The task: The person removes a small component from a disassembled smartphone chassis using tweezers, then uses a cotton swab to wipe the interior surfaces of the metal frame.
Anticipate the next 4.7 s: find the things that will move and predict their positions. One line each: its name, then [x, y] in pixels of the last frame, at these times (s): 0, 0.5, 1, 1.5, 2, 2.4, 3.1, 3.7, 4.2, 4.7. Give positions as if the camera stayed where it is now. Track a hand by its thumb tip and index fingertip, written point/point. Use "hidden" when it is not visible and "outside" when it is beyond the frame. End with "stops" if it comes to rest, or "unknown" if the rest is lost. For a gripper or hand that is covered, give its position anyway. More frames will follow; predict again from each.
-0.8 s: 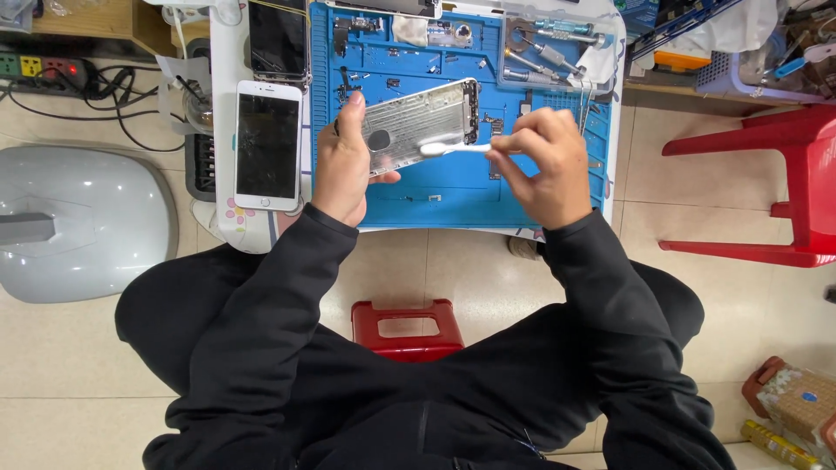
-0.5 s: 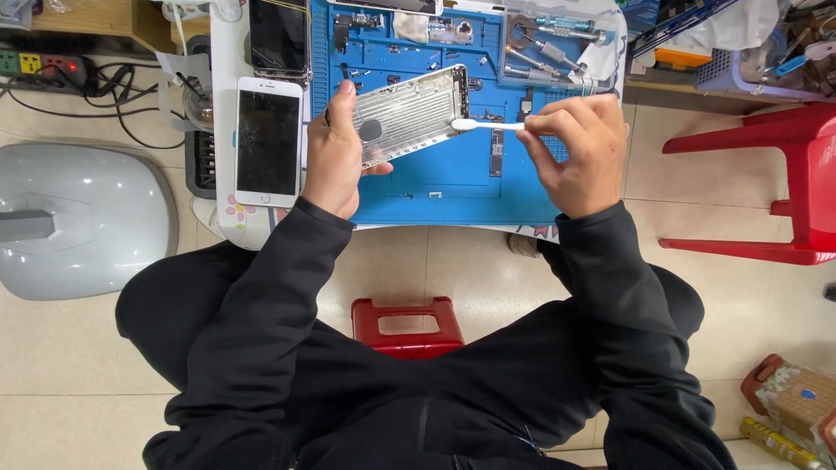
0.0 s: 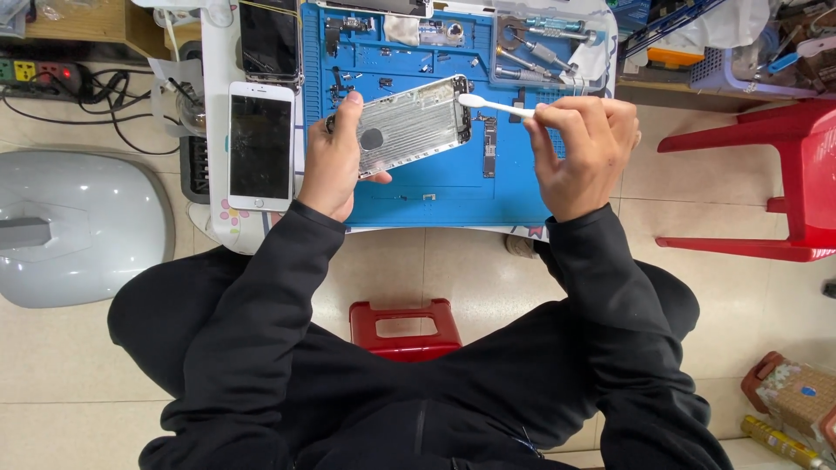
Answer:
silver smartphone chassis: [404, 127] [388, 117] [411, 120] [412, 112] [411, 107] [407, 115] [378, 105] [411, 125] [421, 115] [426, 141]
white toothbrush: [530, 114] [519, 127] [469, 151] [477, 144] [483, 134] [461, 148] [496, 120] [563, 105] [577, 81] [550, 91]
left hand: [356, 90]/[383, 117] [329, 90]/[360, 107] [353, 95]/[389, 110] [347, 90]/[392, 94] [343, 90]/[386, 92] [341, 99]/[384, 100] [313, 91]/[342, 93] [347, 103]/[384, 112] [357, 92]/[389, 103] [373, 101]/[400, 122]
right hand: [534, 109]/[535, 111] [514, 128]/[527, 127] [462, 154]/[476, 152] [473, 143]/[483, 143] [479, 132]/[496, 138] [455, 145]/[472, 150] [489, 117]/[505, 122] [574, 99]/[523, 112] [514, 96]/[515, 85] [493, 102]/[491, 97]

